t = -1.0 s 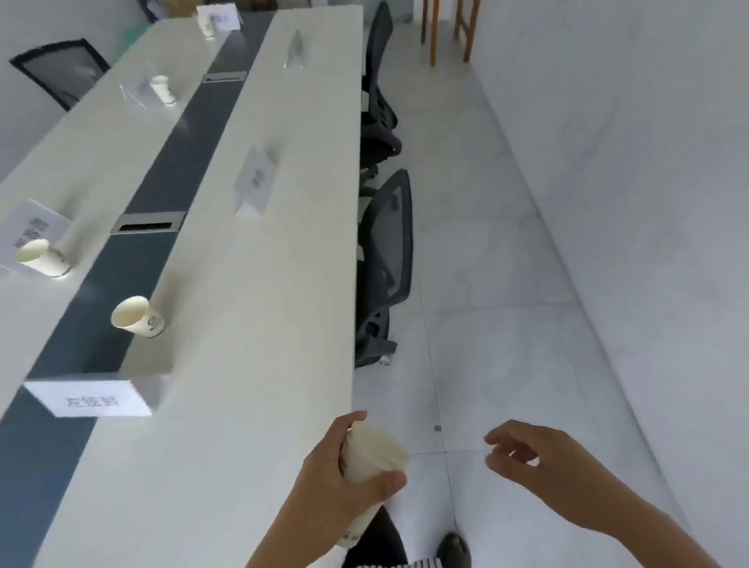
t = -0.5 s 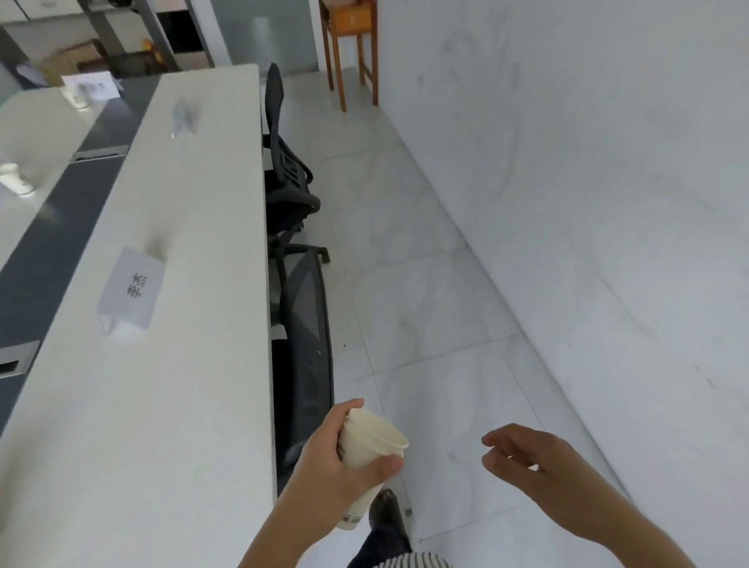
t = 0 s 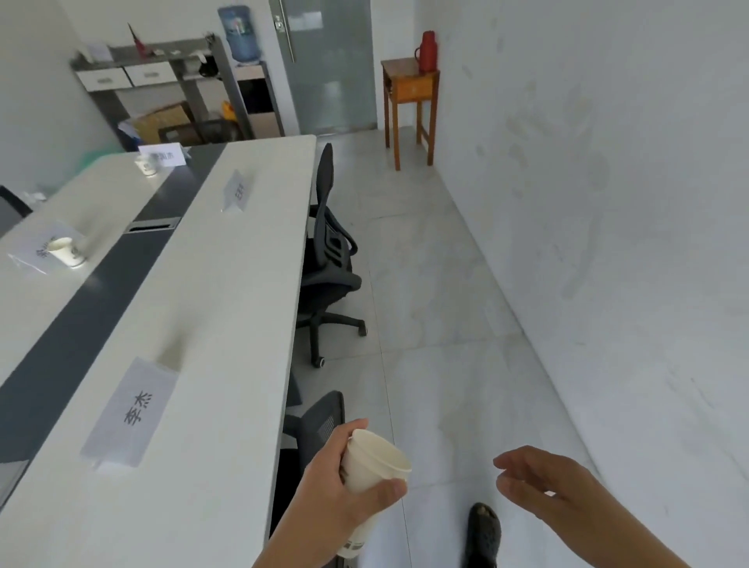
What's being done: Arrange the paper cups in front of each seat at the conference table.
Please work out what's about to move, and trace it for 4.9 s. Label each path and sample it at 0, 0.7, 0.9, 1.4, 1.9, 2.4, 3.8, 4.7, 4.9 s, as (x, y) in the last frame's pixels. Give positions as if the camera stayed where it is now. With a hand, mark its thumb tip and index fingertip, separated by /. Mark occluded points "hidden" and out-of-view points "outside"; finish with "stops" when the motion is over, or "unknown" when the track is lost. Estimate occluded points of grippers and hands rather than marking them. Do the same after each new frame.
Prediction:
white paper cup: (376, 464) (348, 256) (322, 230) (277, 225) (201, 248) (81, 345) (95, 372) stops
white paper cup: (367, 494) (348, 265) (317, 232) (262, 230) (228, 260) (149, 325) (210, 259) (357, 145) (362, 120)
left hand: (405, 489)/(375, 425) (371, 255)/(334, 242) (342, 225)/(310, 216) (284, 216)/(250, 223) (229, 243)/(201, 268) (141, 305)/(117, 343) (213, 242)/(183, 260) (366, 138)/(352, 139) (370, 109)/(358, 117)
right hand: (496, 484)/(492, 475) (365, 242)/(366, 248) (330, 226)/(333, 230) (282, 212)/(283, 209) (204, 233)/(214, 233) (87, 327)/(99, 327) (235, 235)/(240, 239) (386, 148)/(386, 152) (395, 126)/(395, 129)

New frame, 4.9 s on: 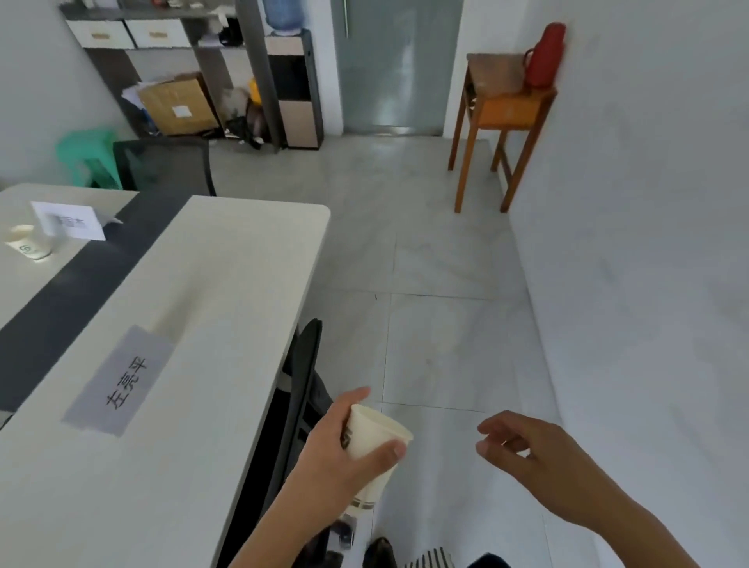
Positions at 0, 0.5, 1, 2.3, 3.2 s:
white paper cup: (372, 453) (427, 270) (353, 213) (235, 212) (81, 329)
left hand: (404, 447)/(372, 388) (445, 247)/(415, 241) (359, 197)/(333, 193) (238, 188)/(215, 211) (176, 330)/(166, 338)
right hand: (477, 447)/(476, 441) (504, 273)/(502, 274) (408, 186)/(405, 190) (228, 211)/(237, 212) (79, 312)/(91, 310)

